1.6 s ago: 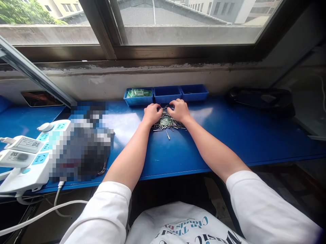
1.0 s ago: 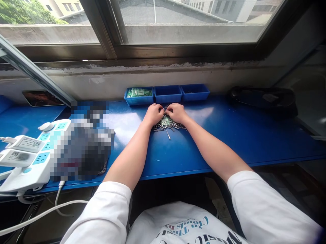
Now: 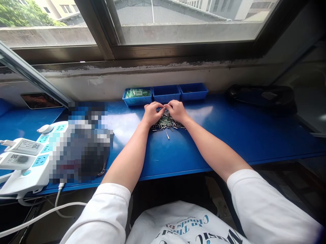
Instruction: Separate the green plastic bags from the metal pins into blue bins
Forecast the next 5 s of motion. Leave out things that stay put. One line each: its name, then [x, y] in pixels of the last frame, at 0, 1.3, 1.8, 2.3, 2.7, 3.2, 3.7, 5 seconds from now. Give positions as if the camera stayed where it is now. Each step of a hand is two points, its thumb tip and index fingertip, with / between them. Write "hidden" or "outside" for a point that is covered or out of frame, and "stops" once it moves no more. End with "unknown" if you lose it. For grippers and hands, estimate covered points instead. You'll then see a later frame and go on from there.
metal pin: hidden hidden hidden hidden [166, 106] [165, 106] [173, 90] hidden
right hand: [164, 104]/[167, 109] [179, 101]/[181, 91] [164, 114]/[162, 113] [165, 110]/[163, 111] [165, 106]/[166, 107] [164, 107]/[165, 107] [168, 106]/[170, 92] [164, 114]/[165, 110]

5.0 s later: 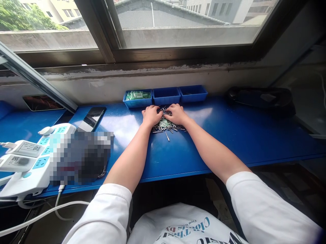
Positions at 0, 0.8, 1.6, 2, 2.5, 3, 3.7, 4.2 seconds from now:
metal pin: hidden hidden [166, 107] [171, 96] hidden hidden hidden hidden
right hand: [164, 116]/[165, 112] [165, 113]/[165, 114] [166, 105]/[167, 108] [167, 106]/[169, 97] [167, 107]/[170, 96] [166, 114]/[166, 110] [166, 114]/[166, 115] [167, 108]/[164, 110]

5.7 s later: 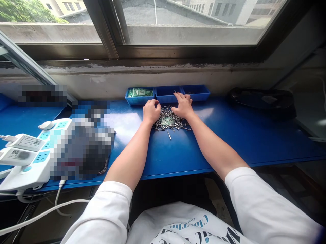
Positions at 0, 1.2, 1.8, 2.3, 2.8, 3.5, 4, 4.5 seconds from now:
left hand: [158, 104]/[160, 103] [167, 111]/[166, 109] [168, 110]/[167, 110] [167, 108]/[168, 108] [164, 106]/[164, 104] [162, 108]/[163, 108] [163, 109]/[163, 108] [164, 110]/[166, 111]
right hand: [173, 108]/[174, 94] [167, 114]/[167, 111] [170, 106]/[173, 109] [170, 100]/[173, 111] [172, 100]/[171, 103] [182, 103]/[188, 91] [172, 108]/[170, 103] [167, 113]/[167, 112]

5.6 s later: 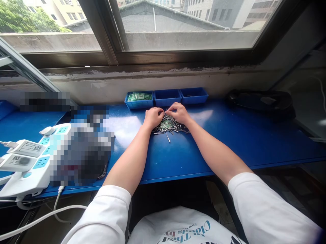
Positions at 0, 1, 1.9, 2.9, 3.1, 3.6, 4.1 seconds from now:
metal pin: [166, 110] [167, 107] [193, 89] hidden hidden hidden hidden
right hand: [165, 112]/[168, 113] [168, 105]/[169, 108] [183, 104]/[190, 92] [168, 114]/[168, 113] [168, 115]/[168, 114] [167, 111]/[170, 112] [164, 107]/[170, 111]

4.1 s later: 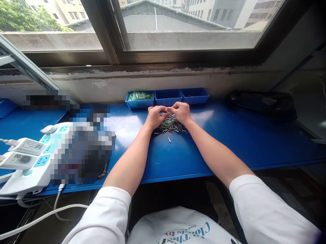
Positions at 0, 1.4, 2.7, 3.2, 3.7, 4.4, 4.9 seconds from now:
metal pin: [167, 109] [176, 94] hidden hidden hidden hidden hidden
metal pin: hidden hidden hidden hidden [168, 108] [188, 91] hidden
left hand: [169, 113]/[168, 111] [160, 110]/[160, 112] [167, 115]/[166, 114] [167, 112]/[168, 108] [165, 110]/[166, 111] [161, 111]/[161, 108] [162, 112]/[162, 111]
right hand: [165, 107]/[170, 111] [171, 107]/[175, 96] [168, 115]/[167, 115] [166, 111]/[166, 105] [168, 107]/[170, 110] [185, 103]/[187, 94] [184, 104]/[185, 96]

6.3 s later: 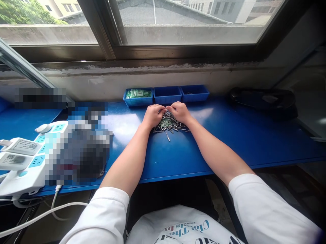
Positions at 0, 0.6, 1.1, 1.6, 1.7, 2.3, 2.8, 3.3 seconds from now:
metal pin: [166, 108] [172, 98] hidden hidden hidden hidden hidden hidden
right hand: [166, 107]/[169, 113] [175, 102]/[174, 99] [181, 105]/[187, 92] [167, 112]/[166, 106] [166, 114]/[165, 109] [167, 113]/[166, 114] [168, 103]/[173, 113] [168, 104]/[169, 108]

